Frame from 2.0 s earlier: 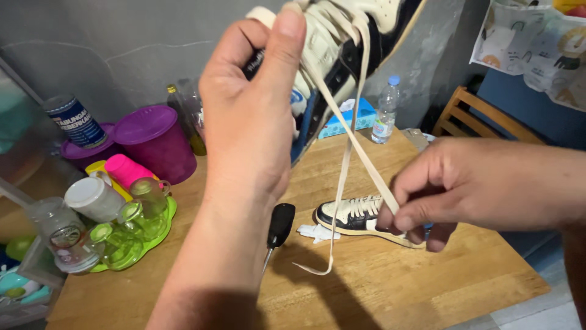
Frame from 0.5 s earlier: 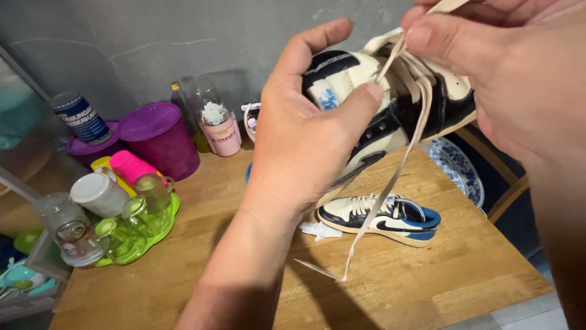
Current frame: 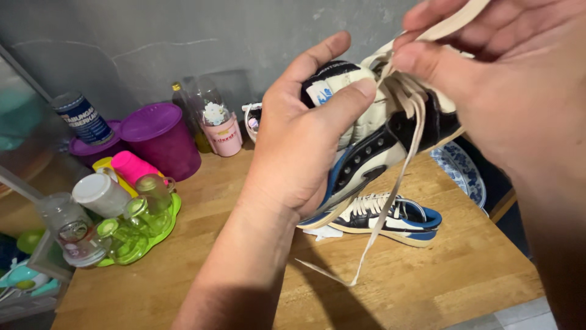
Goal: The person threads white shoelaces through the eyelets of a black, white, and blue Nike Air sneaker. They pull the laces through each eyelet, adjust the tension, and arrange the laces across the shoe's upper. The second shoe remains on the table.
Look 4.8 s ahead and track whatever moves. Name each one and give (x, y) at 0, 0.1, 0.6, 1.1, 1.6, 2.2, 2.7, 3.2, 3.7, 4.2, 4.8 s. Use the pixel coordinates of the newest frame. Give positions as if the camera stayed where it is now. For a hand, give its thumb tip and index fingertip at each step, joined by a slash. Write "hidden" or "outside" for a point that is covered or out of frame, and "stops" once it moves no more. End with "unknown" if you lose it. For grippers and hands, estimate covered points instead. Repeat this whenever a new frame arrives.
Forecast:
black, white and blue Nike sneaker: (380, 128) (378, 133) (377, 147) (378, 143) (377, 145) stops
white flat shoelace: (417, 124) (416, 128) (416, 128) (420, 130) (412, 131) (409, 132) (415, 134) (419, 136) (416, 138) (413, 139) (418, 139)
left hand: (369, 86)/(353, 38) (377, 85)/(355, 37) (373, 88)/(354, 47) (361, 80)/(342, 33) (364, 90)/(342, 35) (355, 95)/(331, 34) (369, 95)/(336, 33) (367, 93)/(329, 39) (360, 97)/(319, 32) (361, 92)/(318, 27) (367, 80)/(328, 30)
right hand: (406, 47)/(422, 21) (399, 51)/(414, 25) (384, 93)/(378, 80) (404, 70)/(395, 66) (405, 80)/(393, 80) (411, 73)/(401, 72) (400, 84)/(391, 79) (403, 81)/(398, 81) (411, 81)/(402, 80) (398, 94)/(391, 91) (403, 80)/(396, 73)

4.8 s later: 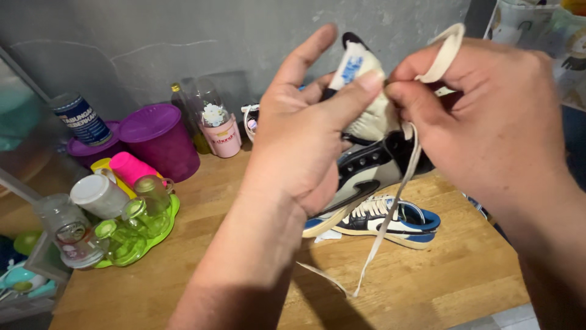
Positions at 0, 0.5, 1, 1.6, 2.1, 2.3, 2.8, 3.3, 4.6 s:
black, white and blue Nike sneaker: (375, 151) (376, 161) (376, 201) (415, 155) (425, 156) (432, 155) (416, 156) (410, 158) (410, 170)
white flat shoelace: (416, 142) (410, 145) (387, 192) (348, 246) (391, 183) (386, 178) (346, 170) (343, 166) (355, 155)
left hand: (365, 84)/(326, 33) (366, 101)/(325, 50) (372, 134)/(360, 64) (392, 113)/(359, 99) (393, 123)/(372, 103) (390, 120)/(373, 103) (379, 96)/(367, 71) (384, 98)/(392, 85) (378, 110)/(373, 90)
right hand: (401, 84)/(394, 77) (386, 97)/(381, 89) (382, 141)/(363, 74) (407, 88)/(399, 70) (407, 91)/(403, 74) (414, 85)/(422, 65) (417, 67)/(430, 45) (407, 79)/(417, 54) (405, 116)/(403, 107)

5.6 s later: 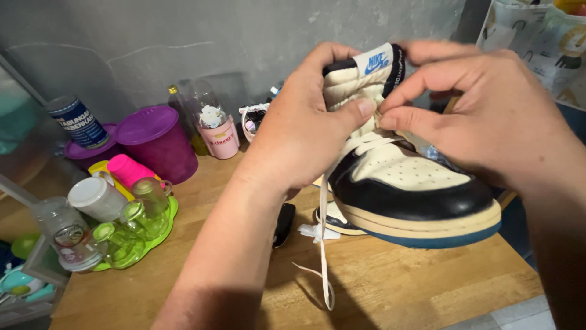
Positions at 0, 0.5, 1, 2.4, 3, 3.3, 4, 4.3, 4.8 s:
black, white and blue Nike sneaker: (398, 165) (388, 163) (366, 175) (380, 164) (379, 155) (384, 129) (389, 77) (414, 75) (407, 73)
white flat shoelace: (357, 144) (352, 149) (398, 153) (411, 145) (380, 141) (348, 119) (363, 130) (430, 116) (435, 104)
left hand: (374, 100)/(365, 65) (377, 109)/(365, 64) (370, 130)/(364, 86) (375, 99)/(353, 39) (379, 84)/(353, 29) (344, 72)/(315, 38) (273, 38)/(278, 104) (382, 92)/(371, 128) (336, 105)/(326, 101)
right hand: (393, 121)/(390, 109) (385, 121)/(382, 88) (393, 113)/(369, 127) (397, 107)/(372, 108) (398, 101)/(384, 91) (408, 88)/(377, 90) (445, 69)/(433, 28) (478, 11)/(459, 9) (482, 25)/(472, 27)

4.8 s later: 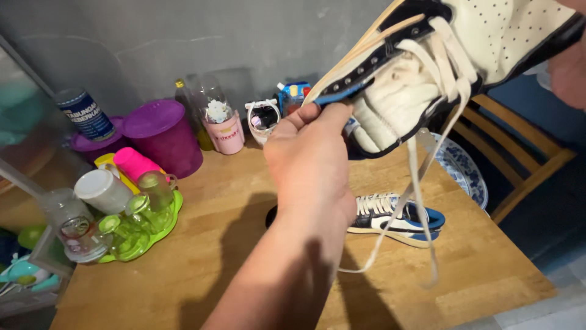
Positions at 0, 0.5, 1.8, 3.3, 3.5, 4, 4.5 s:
black, white and blue Nike sneaker: (426, 69) (433, 70) (365, 48) (339, 80) (337, 79) (363, 70) (344, 71)
white flat shoelace: (453, 101) (499, 98) (397, 108) (428, 71) (441, 72) (412, 130) (402, 136)
left hand: (353, 98)/(342, 95) (365, 64)/(389, 57) (384, 28)/(388, 28) (320, 66)/(280, 21) (320, 64)/(275, 14) (342, 86)/outside (344, 98)/(319, 3)
right hand: (505, 22)/(493, 24) (503, 19)/(493, 24) (437, 27)/(377, 59) (431, 75)/(435, 71) (444, 77)/(448, 71) (446, 14)/(437, 9) (395, 24)/(414, 33)

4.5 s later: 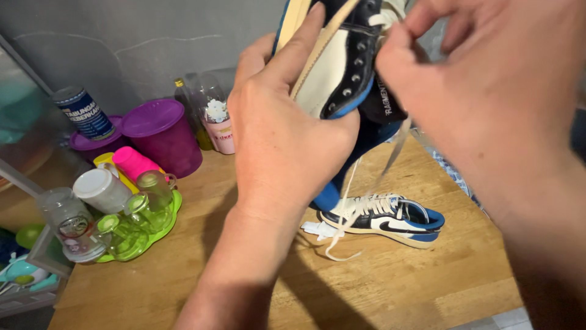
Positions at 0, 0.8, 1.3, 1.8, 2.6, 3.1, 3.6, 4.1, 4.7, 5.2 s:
black, white and blue Nike sneaker: (343, 73) (343, 72) (333, 71) (330, 56) (284, 66) (308, 89) (314, 68) (307, 60) (306, 52) (340, 57)
white flat shoelace: (401, 138) (377, 143) (373, 144) (375, 130) (407, 103) (389, 151) (416, 134) (398, 162) (380, 152) (367, 159)
left hand: (343, 100)/(317, 5) (324, 84)/(285, 7) (332, 85)/(294, 8) (279, 54)/(254, 4) (259, 78)/(215, 25) (305, 95)/(258, 82) (326, 87)/(247, 53) (334, 86)/(246, 53) (335, 94)/(258, 39) (388, 100)/(312, 22)
right hand: (394, 25)/(413, 34) (388, 43)/(404, 58) (387, 62)/(397, 67) (369, 141)/(360, 153) (488, 129)/(479, 117) (373, 99)/(357, 68) (423, 58)/(409, 55) (373, 106)/(359, 88) (389, 83)/(376, 69) (368, 54)/(350, 31)

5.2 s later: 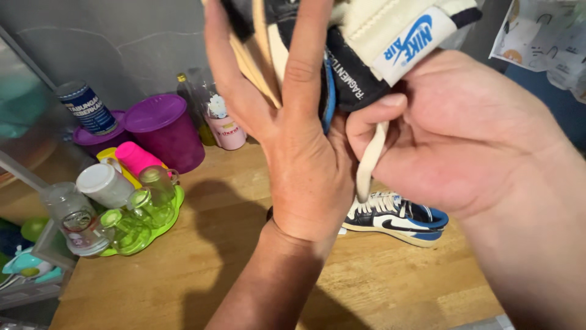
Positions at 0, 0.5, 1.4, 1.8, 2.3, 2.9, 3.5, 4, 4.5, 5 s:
black, white and blue Nike sneaker: (343, 50) (349, 57) (340, 61) (312, 62) (304, 64) (333, 89) (333, 85) (332, 89) (330, 80) (320, 73)
white flat shoelace: (371, 156) (371, 154) (354, 154) (338, 154) (324, 152) (341, 153) stops
left hand: (394, 96)/(315, 13) (364, 100)/(337, 40) (330, 116)/(340, 48) (332, 95)/(303, 49) (326, 83)/(299, 55) (337, 117)/(336, 73) (340, 109)/(334, 75) (341, 102)/(332, 79) (345, 95)/(335, 65) (345, 89)/(334, 65)
right hand: (373, 47)/(355, 23) (377, 55)/(349, 37) (368, 75)/(340, 24) (379, 87)/(327, 72) (398, 4)/(383, 21) (381, 13)/(362, 25) (375, 42)/(375, 49) (378, 30)/(375, 34) (371, 47)/(367, 55) (381, 17)/(379, 9)

